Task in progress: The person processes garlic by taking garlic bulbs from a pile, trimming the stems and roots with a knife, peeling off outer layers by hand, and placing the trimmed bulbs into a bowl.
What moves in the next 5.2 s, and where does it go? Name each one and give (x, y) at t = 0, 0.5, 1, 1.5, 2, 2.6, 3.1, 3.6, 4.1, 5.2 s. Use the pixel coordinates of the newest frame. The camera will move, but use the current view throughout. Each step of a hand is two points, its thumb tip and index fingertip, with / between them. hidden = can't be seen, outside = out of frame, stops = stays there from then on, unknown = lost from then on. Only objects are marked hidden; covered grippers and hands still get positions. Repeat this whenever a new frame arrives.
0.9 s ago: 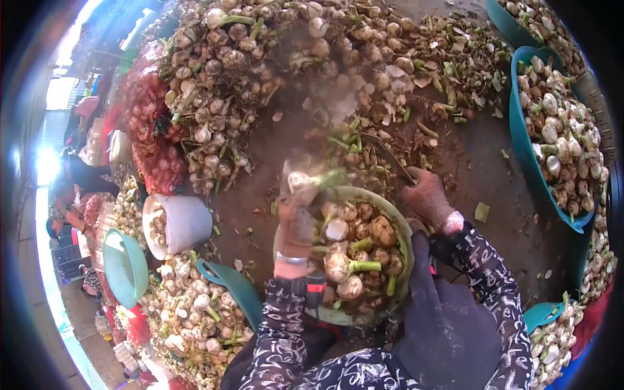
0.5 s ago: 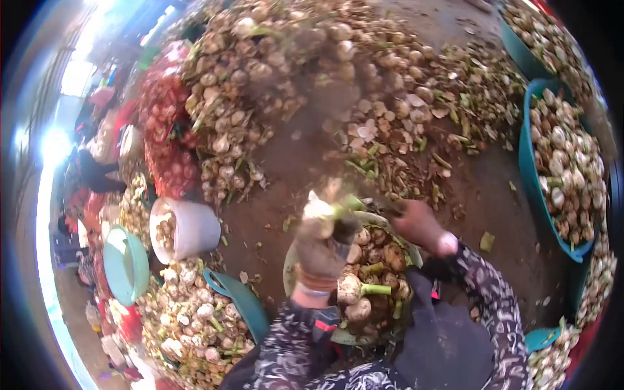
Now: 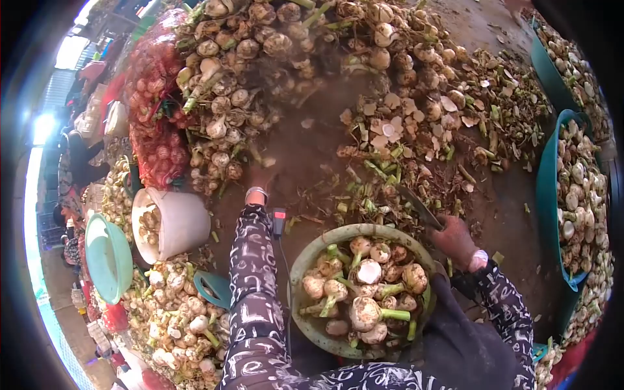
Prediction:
metal knife: (419, 207) (391, 222) (398, 239) (438, 202) (429, 210) (427, 208) (408, 227) (392, 255) hidden (432, 214)
white garlic bulb: hidden (375, 205) (382, 219) (353, 213) (375, 286) (342, 261) stops
dirt-speckled garlic bulb: hidden hidden hidden hidden hidden hidden (355, 208) (375, 221) (402, 246) (347, 214)
left hand: (281, 169)/(264, 167) (390, 231)/(390, 200) (415, 256)/(415, 238) (397, 237)/(387, 216) (384, 300)/(387, 267) (262, 173)/(252, 170) (378, 231)/(371, 199) (394, 257)/(397, 233) (439, 288)/(426, 237) (375, 212)/(383, 193)
right hand: (431, 227)/(432, 221) (417, 240)/(423, 227) (423, 246)/(431, 232) (443, 228)/(441, 221) (434, 233)/(434, 224) (430, 226)/(432, 218) (407, 238)/(414, 229) (423, 264)/(434, 245) (466, 214)/(471, 207) (440, 230)/(440, 222)

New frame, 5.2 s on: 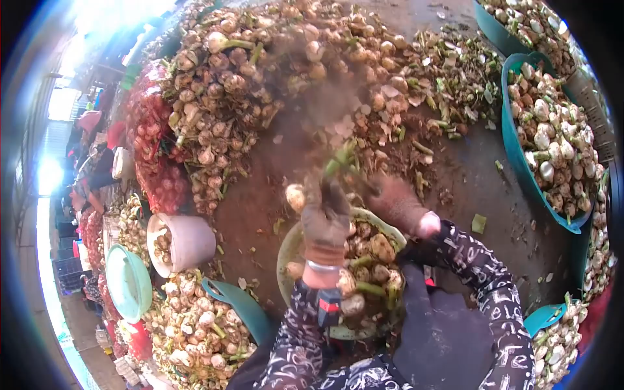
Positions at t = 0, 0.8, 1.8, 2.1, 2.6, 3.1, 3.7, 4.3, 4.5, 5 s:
metal knife: (363, 181) (401, 196) (307, 203) (367, 192) (328, 221) (356, 206) (379, 193) (320, 218) (334, 223) (353, 193)
dirt-speckled garlic bulb: (297, 197) (318, 267) (318, 267) (318, 267) (318, 267) (318, 267) (318, 267) hidden hidden hidden
large garlic bulb: hidden hidden hidden (332, 214) (327, 212) (335, 239) (378, 251) hidden hidden hidden
pale garlic bulb with stalk: hidden hidden (263, 191) (263, 191) (263, 191) (263, 191) (268, 188) (319, 203) (329, 212) (342, 222)
left hand: (310, 188)/(316, 173) (217, 193)/(200, 186) (306, 208)/(310, 198) (317, 219)/(326, 198) (338, 226)/(327, 199) (344, 246)/(332, 216) (272, 184)/(268, 185) (342, 227)/(333, 200) (344, 228)/(334, 207) (359, 247)/(347, 209)
right hand: (372, 192)/(376, 187) (408, 213)/(415, 207) (329, 197)/(336, 191) (368, 202)/(373, 199) (358, 225)/(366, 216) (387, 199)/(390, 188) (391, 209)/(393, 205) (350, 221)/(353, 207) (360, 227)/(362, 207) (411, 180)/(416, 173)

